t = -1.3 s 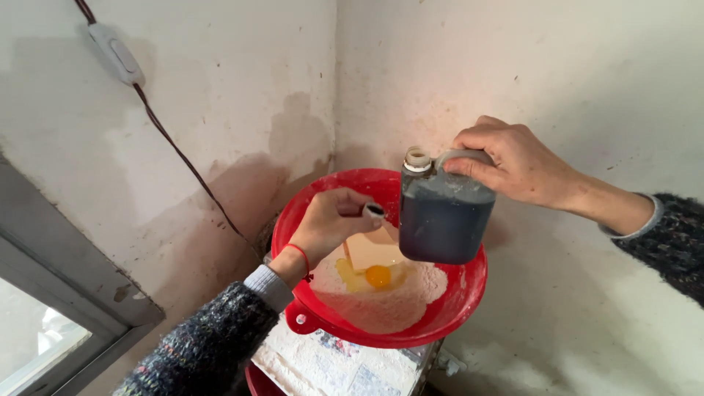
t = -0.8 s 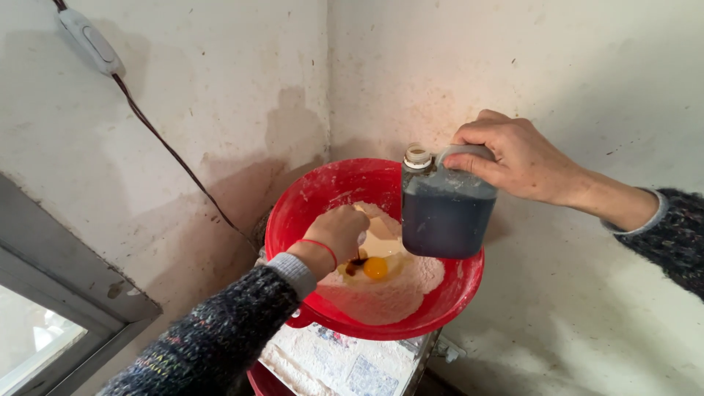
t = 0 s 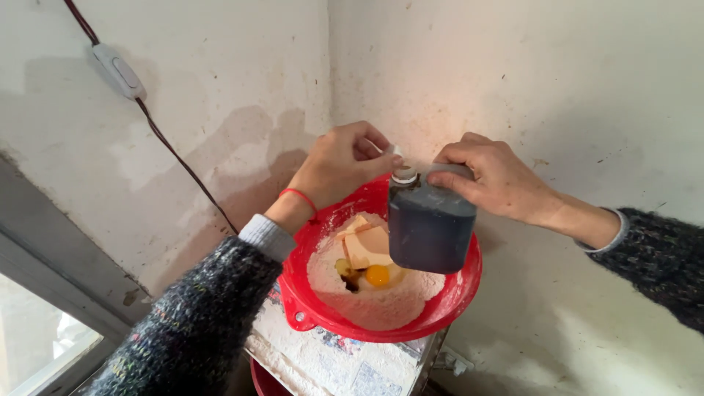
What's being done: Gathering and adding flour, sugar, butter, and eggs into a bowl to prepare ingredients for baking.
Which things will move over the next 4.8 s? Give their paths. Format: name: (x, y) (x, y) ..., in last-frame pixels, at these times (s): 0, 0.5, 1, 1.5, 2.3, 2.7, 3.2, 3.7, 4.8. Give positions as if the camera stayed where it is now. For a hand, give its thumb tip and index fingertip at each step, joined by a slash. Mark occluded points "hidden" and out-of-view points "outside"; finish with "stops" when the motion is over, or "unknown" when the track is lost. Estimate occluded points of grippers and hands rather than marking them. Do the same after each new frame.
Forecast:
plastic jug of dark liquid: (431, 223) (425, 233) (424, 238) (424, 240) (449, 255) (506, 292) outside hidden hidden
small white jug cap: (394, 154) (393, 176) (389, 181) (388, 180) (411, 183) (459, 206) (594, 284) outside hidden
left hand: (396, 156)/(380, 148) (402, 182)/(391, 169) (395, 191)/(384, 172) (399, 192)/(405, 176) (420, 186)/(409, 145) (476, 224)/(462, 166) (611, 335)/(638, 251) outside unknown
right hand: (432, 181)/(440, 176) (422, 193)/(428, 185) (419, 198)/(425, 190) (421, 197)/(424, 186) (448, 204)/(446, 194) (496, 233)/(503, 217) (635, 323)/(630, 304) outside unknown

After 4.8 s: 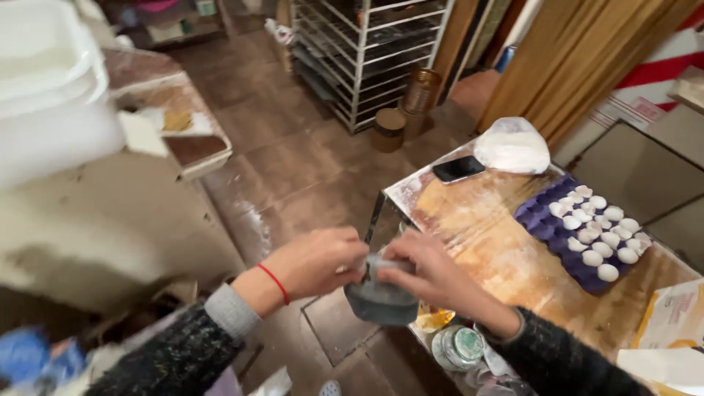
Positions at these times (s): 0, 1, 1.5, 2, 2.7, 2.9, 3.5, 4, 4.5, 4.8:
plastic jug of dark liquid: (382, 295) (376, 263) (378, 254) (378, 254) hidden hidden hidden hidden hidden hidden
right hand: (383, 275)/(392, 266) (379, 265)/(382, 269) (326, 256)/(323, 254) (459, 82)/(456, 83) (570, 244)/(571, 257) unknown

